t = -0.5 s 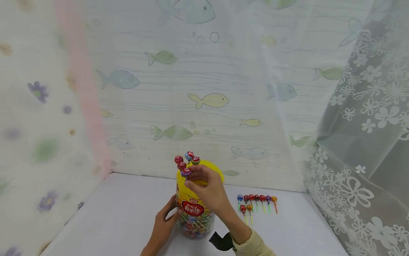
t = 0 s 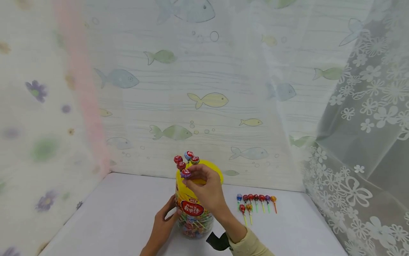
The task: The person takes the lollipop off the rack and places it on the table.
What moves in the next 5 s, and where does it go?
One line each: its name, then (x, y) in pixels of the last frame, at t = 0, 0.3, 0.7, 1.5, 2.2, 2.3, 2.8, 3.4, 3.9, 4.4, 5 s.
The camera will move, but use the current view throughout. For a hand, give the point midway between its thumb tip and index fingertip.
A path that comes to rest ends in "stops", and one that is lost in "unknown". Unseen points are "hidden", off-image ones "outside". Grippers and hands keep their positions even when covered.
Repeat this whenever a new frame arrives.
purple lollipop: (185, 174) (187, 174) (191, 171) (206, 184) (228, 198) (231, 201) (255, 209) (262, 210) (256, 207) stops
right hand: (184, 176) (184, 175) (187, 171) (203, 183) (225, 198) (228, 200) (252, 208) (262, 210) (256, 208) (255, 210) (257, 212)

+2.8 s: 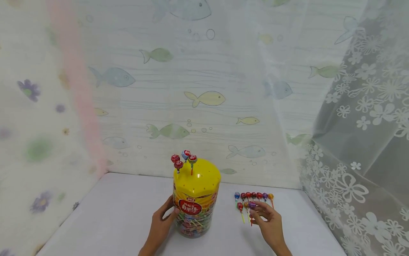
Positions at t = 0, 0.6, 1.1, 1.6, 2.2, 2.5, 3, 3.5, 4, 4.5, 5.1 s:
green and red lollipop: (192, 161) (192, 161) (192, 161) (192, 161) (192, 161) (192, 161) (192, 161) (192, 161) (192, 161) (192, 162) (204, 161)
right hand: (249, 206) (259, 207) (254, 206) (253, 208) (255, 210) (250, 205) (227, 184) (204, 168) (190, 163) (190, 163) (200, 163)

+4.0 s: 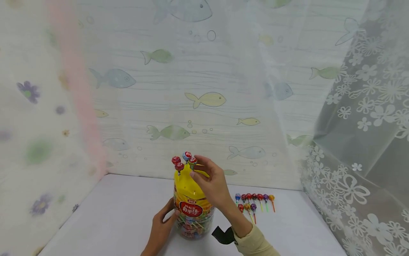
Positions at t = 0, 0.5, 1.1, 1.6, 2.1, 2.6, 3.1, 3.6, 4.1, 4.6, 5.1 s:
green and red lollipop: (192, 162) (193, 163) (205, 163) (220, 172) (238, 190) (253, 206) (259, 206) stops
right hand: (191, 165) (191, 165) (201, 164) (218, 174) (236, 191) (253, 205) (258, 207) (260, 210) (261, 212) (235, 202) (203, 180)

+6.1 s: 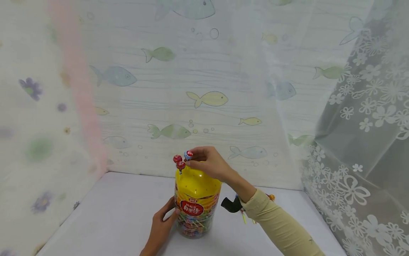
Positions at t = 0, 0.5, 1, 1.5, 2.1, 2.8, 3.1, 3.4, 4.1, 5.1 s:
blue lollipop: (189, 155) (191, 146) (206, 151) (217, 165) (249, 192) (264, 204) (263, 203) stops
dark red lollipop: (180, 166) (180, 166) (180, 166) (180, 166) (180, 166) (180, 166) (180, 166) (180, 166) (179, 161) (185, 155)
right hand: (185, 160) (186, 151) (200, 155) (211, 168) (249, 194) (265, 207) (252, 192) (209, 166) (177, 162) (182, 155)

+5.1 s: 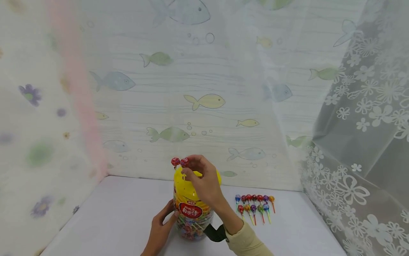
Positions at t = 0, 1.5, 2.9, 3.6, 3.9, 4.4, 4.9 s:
dark red lollipop: (185, 164) (273, 208) (272, 208) (270, 207) stops
right hand: (182, 165) (271, 208) (273, 209) (250, 190) (231, 180) (193, 166) (176, 160)

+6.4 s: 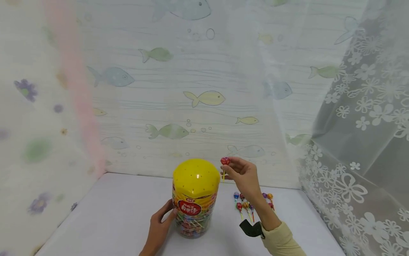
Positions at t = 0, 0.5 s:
red lollipop: (225, 162) (259, 192)
right hand: (222, 163) (257, 192)

